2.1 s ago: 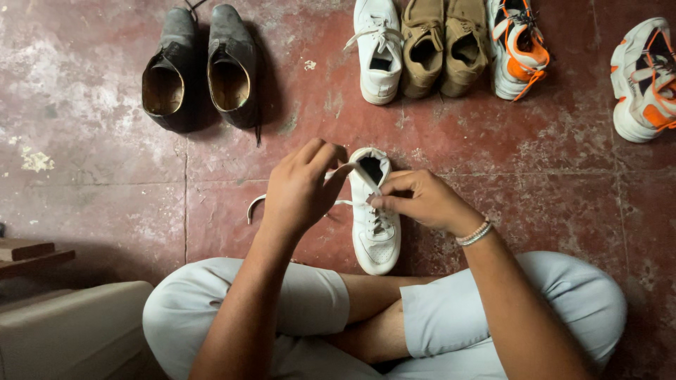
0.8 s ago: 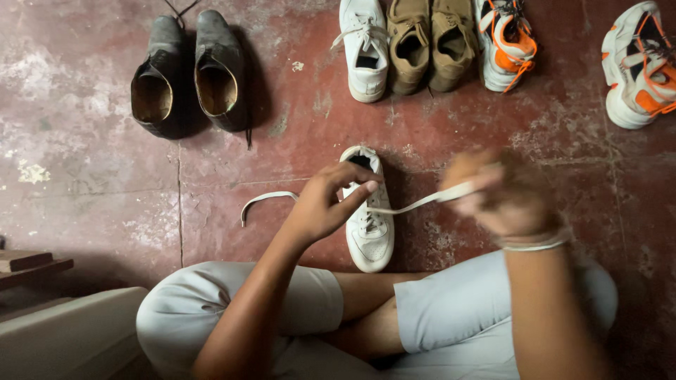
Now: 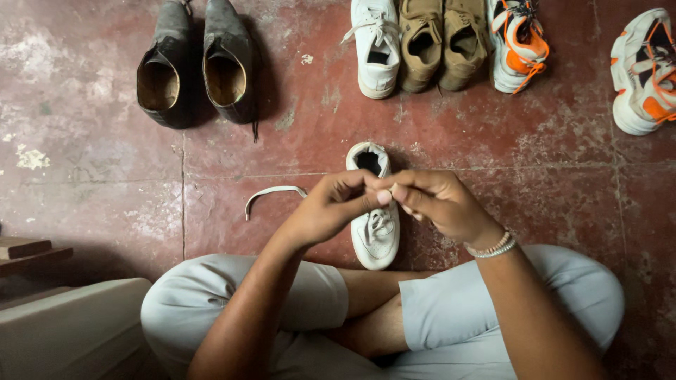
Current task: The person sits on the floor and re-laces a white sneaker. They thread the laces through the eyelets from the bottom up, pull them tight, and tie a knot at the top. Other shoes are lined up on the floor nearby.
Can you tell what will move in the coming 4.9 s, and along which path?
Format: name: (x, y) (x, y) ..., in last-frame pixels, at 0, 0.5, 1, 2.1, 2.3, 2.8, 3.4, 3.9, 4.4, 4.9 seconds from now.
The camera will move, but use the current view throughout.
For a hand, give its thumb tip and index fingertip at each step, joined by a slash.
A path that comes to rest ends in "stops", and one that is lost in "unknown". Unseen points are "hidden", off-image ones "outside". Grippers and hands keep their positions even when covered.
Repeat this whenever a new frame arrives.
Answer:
white shoelace: (380, 211) (373, 205) (375, 211) (374, 216) (376, 214) (377, 216) (397, 197) (384, 206) (388, 199) (380, 204)
left hand: (382, 197)/(388, 199) (371, 186)/(367, 184) (375, 199)/(375, 192) (372, 199)/(379, 196) (374, 202)/(379, 197) (373, 200)/(376, 197) (372, 209)/(376, 197) (381, 203)/(375, 198) (378, 196)/(374, 194) (379, 194)/(374, 193)
right hand: (400, 191)/(380, 188) (381, 188)/(378, 177) (391, 188)/(394, 176) (387, 186)/(388, 177) (384, 183)/(386, 174) (391, 202)/(393, 199) (442, 190)/(442, 188) (395, 202)/(402, 201) (405, 201)/(403, 184) (387, 200)/(400, 201)

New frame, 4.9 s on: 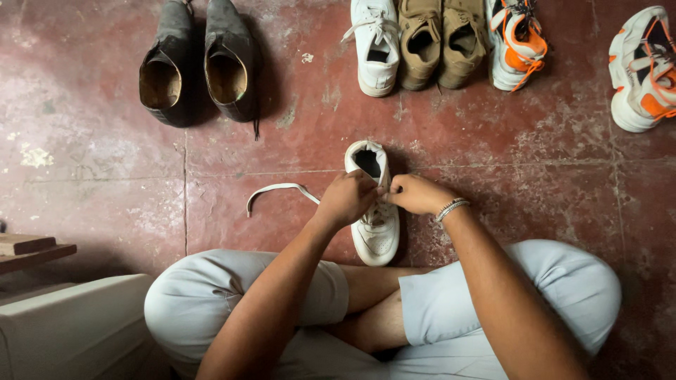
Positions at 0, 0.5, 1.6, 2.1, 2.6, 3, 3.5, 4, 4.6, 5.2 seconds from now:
white shoelace: (380, 201) (383, 198) (377, 200) (377, 201) (383, 195) (384, 192) (378, 196) (389, 192) (406, 184) (392, 190)
left hand: (379, 190)/(374, 190) (378, 191)/(369, 196) (364, 199)/(357, 186) (352, 197)/(350, 194) (343, 204)/(340, 204) (339, 217)/(333, 211) (355, 191)/(358, 167) (354, 186)/(356, 180) (362, 183)/(358, 170) (367, 184)/(354, 194)
right hand: (387, 197)/(400, 198) (397, 197)/(399, 185) (387, 196)/(396, 195) (391, 197)/(402, 196) (412, 185)/(427, 197) (643, 150)/(599, 176) (392, 203)/(396, 185) (469, 175)/(456, 168) (575, 160)/(578, 152) (471, 157)/(451, 144)

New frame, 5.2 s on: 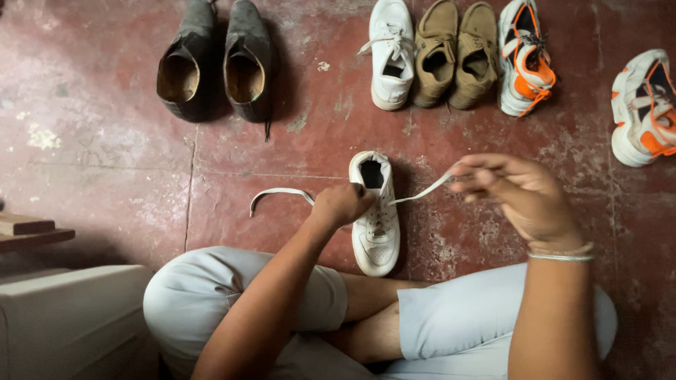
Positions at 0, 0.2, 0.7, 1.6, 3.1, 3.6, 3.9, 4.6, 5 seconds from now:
white shoelace: (401, 201) (394, 203) (384, 213) (408, 203) (371, 208) (376, 204) (378, 194) (376, 196) (366, 213)
left hand: (374, 193)/(359, 202) (373, 195)/(359, 199) (396, 194)/(395, 185) (378, 192)/(362, 201) (366, 202)/(361, 197) (364, 193)/(357, 190) (344, 193)/(334, 192) (360, 191)/(356, 196) (362, 200)/(357, 195)
right hand: (482, 176)/(463, 161) (428, 190)/(410, 186) (406, 185)/(393, 166) (437, 200)/(428, 196) (380, 197)/(376, 192) (387, 202)/(392, 205) (393, 194)/(400, 201) (393, 195)/(404, 204) (380, 183)/(379, 175)

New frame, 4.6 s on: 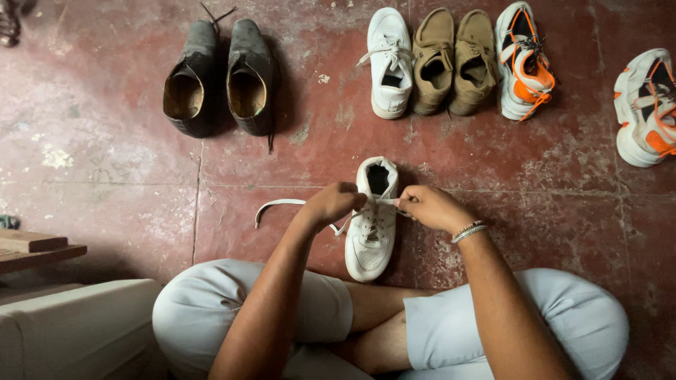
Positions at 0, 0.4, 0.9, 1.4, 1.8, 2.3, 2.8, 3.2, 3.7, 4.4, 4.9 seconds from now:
white shoelace: (378, 205) (368, 222) (352, 210) (337, 205) (367, 215) (351, 213) (366, 222) (367, 218) (350, 209) (357, 207) (359, 206)
left hand: (362, 200)/(358, 205) (364, 209)/(359, 204) (306, 217)/(312, 213) (301, 177)/(298, 170) (367, 205)/(363, 202) (333, 200)/(327, 199) (363, 206)/(360, 208) (356, 203)/(354, 203) (320, 194)/(314, 191) (346, 213)/(331, 223) (314, 208)/(317, 225)
right hand: (395, 203)/(407, 212) (381, 192)/(380, 184) (390, 191)/(386, 188) (389, 193)/(382, 187) (389, 194)/(381, 188) (388, 196)/(383, 191) (384, 212)/(384, 202) (387, 205)/(380, 190) (383, 204)/(382, 192) (382, 197)/(384, 197) (381, 194)/(386, 197)

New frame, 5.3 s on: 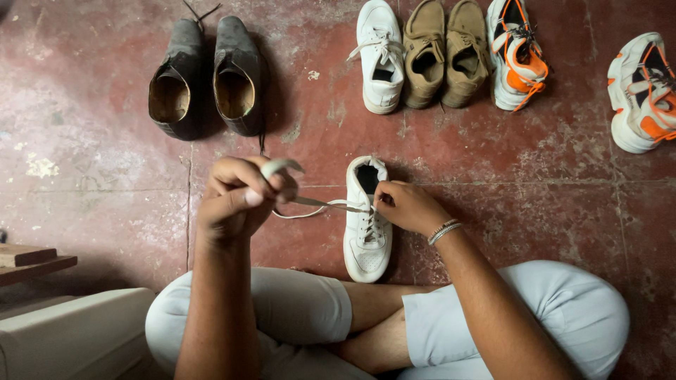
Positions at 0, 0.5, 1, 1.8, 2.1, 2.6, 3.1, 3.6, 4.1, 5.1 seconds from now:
white shoelace: (330, 206) (321, 205) (307, 208) (307, 214) (310, 212) (313, 211) (313, 212) (314, 212) (377, 215) (370, 215)
left hand: (251, 194)/(260, 194) (197, 175)/(191, 158) (139, 190)/(113, 161) (375, 205)/(367, 203) (375, 204)/(371, 200) (376, 203)/(370, 201) (374, 204)/(369, 203) (379, 207)/(374, 203) (373, 207)/(369, 205) (350, 199)/(364, 188)
right hand: (376, 204)/(381, 201) (377, 196)/(379, 195) (375, 198)/(379, 194) (390, 199)/(384, 185) (389, 200)/(384, 187) (389, 198)/(385, 187) (389, 208)/(391, 200) (392, 209)/(395, 206) (394, 218)/(393, 199) (391, 214)/(393, 206)

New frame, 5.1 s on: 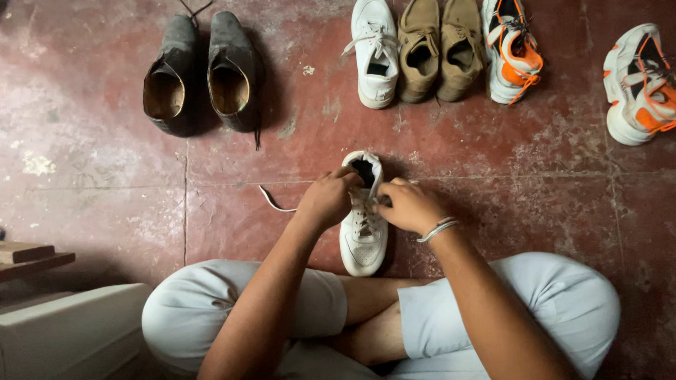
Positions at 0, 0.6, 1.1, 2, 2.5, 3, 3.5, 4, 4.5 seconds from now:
white shoelace: (365, 211) (368, 207) (365, 209) (365, 203) (367, 203) (363, 201) (364, 199) (368, 195) (359, 207)
left hand: (345, 194)/(359, 184) (346, 190)/(352, 175) (349, 200)/(350, 198) (347, 195)/(350, 187) (354, 194)/(344, 193) (336, 201)/(330, 198) (339, 198)/(326, 199) (364, 231)/(359, 222) (345, 196)/(340, 188)
right hand: (386, 209)/(389, 202) (390, 203)/(395, 198) (380, 204)/(386, 203) (388, 201)/(388, 194) (387, 194)/(399, 200) (391, 191)/(395, 195) (397, 194)/(408, 199) (391, 189)/(374, 186) (387, 192)/(395, 188)

